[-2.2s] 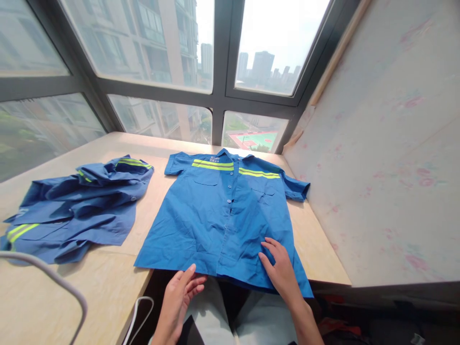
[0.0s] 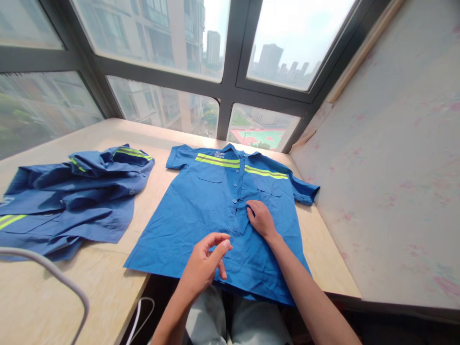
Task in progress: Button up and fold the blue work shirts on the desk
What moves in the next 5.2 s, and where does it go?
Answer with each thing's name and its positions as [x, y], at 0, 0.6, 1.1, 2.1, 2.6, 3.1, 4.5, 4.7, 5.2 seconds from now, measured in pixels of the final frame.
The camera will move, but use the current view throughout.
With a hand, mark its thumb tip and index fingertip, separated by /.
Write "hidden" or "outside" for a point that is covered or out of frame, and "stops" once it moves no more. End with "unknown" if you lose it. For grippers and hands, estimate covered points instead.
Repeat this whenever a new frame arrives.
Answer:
left hand: [230, 240]/[229, 239] [231, 231]/[234, 226] [230, 228]/[232, 230] [231, 228]/[232, 227] [230, 228]/[232, 225] [228, 229]/[233, 227] [225, 229]/[229, 225] stops
right hand: [248, 208]/[243, 203] [249, 209]/[242, 204] [243, 220]/[230, 217] [235, 229]/[234, 232] [235, 237]/[231, 236] [236, 236]/[233, 233] [234, 224]/[230, 228] [235, 227]/[229, 229] [236, 229]/[230, 229]

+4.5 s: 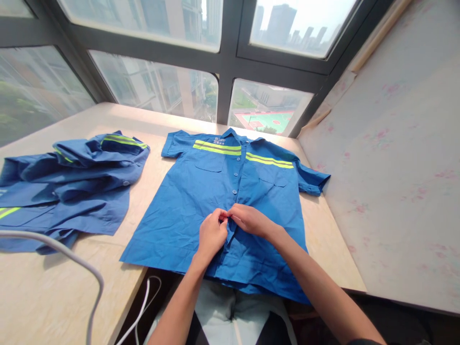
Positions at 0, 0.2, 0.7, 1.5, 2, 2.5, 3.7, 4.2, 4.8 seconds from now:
left hand: [224, 221]/[229, 217] [225, 221]/[229, 217] [225, 221]/[229, 217] [226, 219]/[228, 216] [225, 219]/[227, 217] [226, 220]/[228, 220] [227, 226]/[228, 227] [226, 224]/[226, 226] [225, 222]/[225, 220]

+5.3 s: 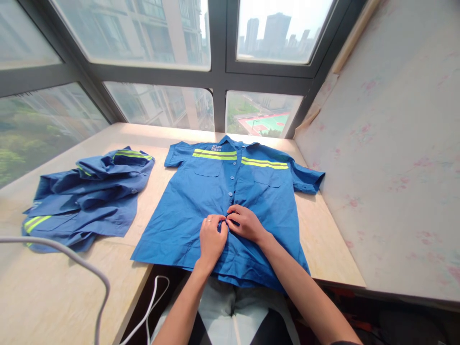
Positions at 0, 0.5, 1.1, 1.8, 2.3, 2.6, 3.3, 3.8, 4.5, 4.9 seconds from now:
left hand: [222, 223]/[226, 221] [225, 236]/[224, 221] [228, 240]/[223, 221] [227, 239]/[224, 224] [230, 197]/[231, 194] [231, 199]/[232, 197] [229, 196]/[234, 195] [229, 194]/[231, 193] [230, 192]/[228, 193] [231, 192]/[227, 192]
right hand: [227, 221]/[226, 221] [232, 211]/[230, 211] [242, 204]/[242, 196] [244, 183]/[239, 175] [241, 191]/[230, 190] [242, 191]/[233, 192] [237, 194]/[234, 197] [242, 196]/[234, 197] [235, 191]/[232, 194] [238, 192]/[230, 190]

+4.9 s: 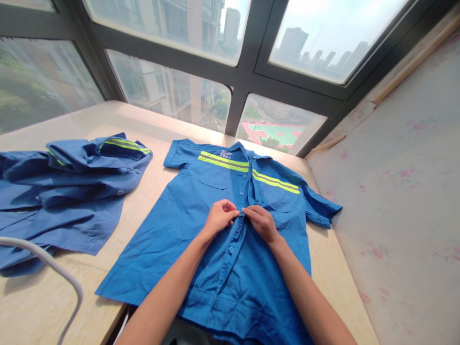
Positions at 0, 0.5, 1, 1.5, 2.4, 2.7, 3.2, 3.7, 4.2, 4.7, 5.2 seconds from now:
left hand: [240, 212]/[235, 211] [241, 212]/[236, 210] [240, 213]/[238, 212] [237, 220]/[240, 210] [234, 220]/[238, 220] [233, 220]/[238, 220] [234, 218]/[239, 218] [236, 217]/[238, 216] [236, 233]/[237, 216] stops
right hand: [248, 214]/[239, 210] [246, 213]/[236, 210] [246, 213]/[237, 214] [244, 213]/[237, 216] [246, 213]/[238, 218] [246, 214]/[237, 217] [242, 212]/[238, 213] [241, 217]/[238, 215] [244, 215]/[241, 218] [247, 209]/[241, 208] [255, 203]/[250, 202]

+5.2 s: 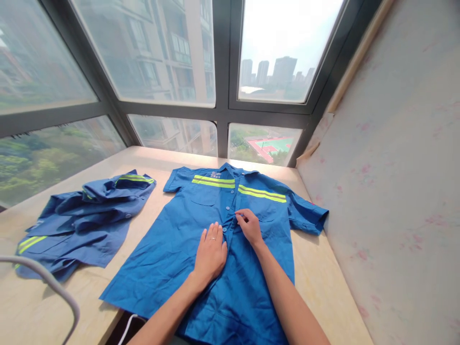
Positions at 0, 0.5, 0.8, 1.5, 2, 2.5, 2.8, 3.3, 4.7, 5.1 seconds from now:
left hand: [223, 242]/[222, 227] [222, 243]/[221, 227] [222, 243]/[221, 227] [222, 238]/[223, 229] [230, 210]/[232, 210] [227, 207]/[232, 210] [227, 207]/[231, 209] [226, 209]/[229, 207] [228, 206]/[230, 206] [228, 206]/[230, 207]
right hand: [237, 215]/[234, 215] [231, 219]/[226, 216] [233, 216]/[232, 216] [240, 215]/[236, 213] [239, 215]/[238, 217] [239, 215]/[238, 217] [241, 212]/[238, 208] [237, 210]/[232, 213] [234, 207]/[229, 207] [234, 207]/[227, 207]

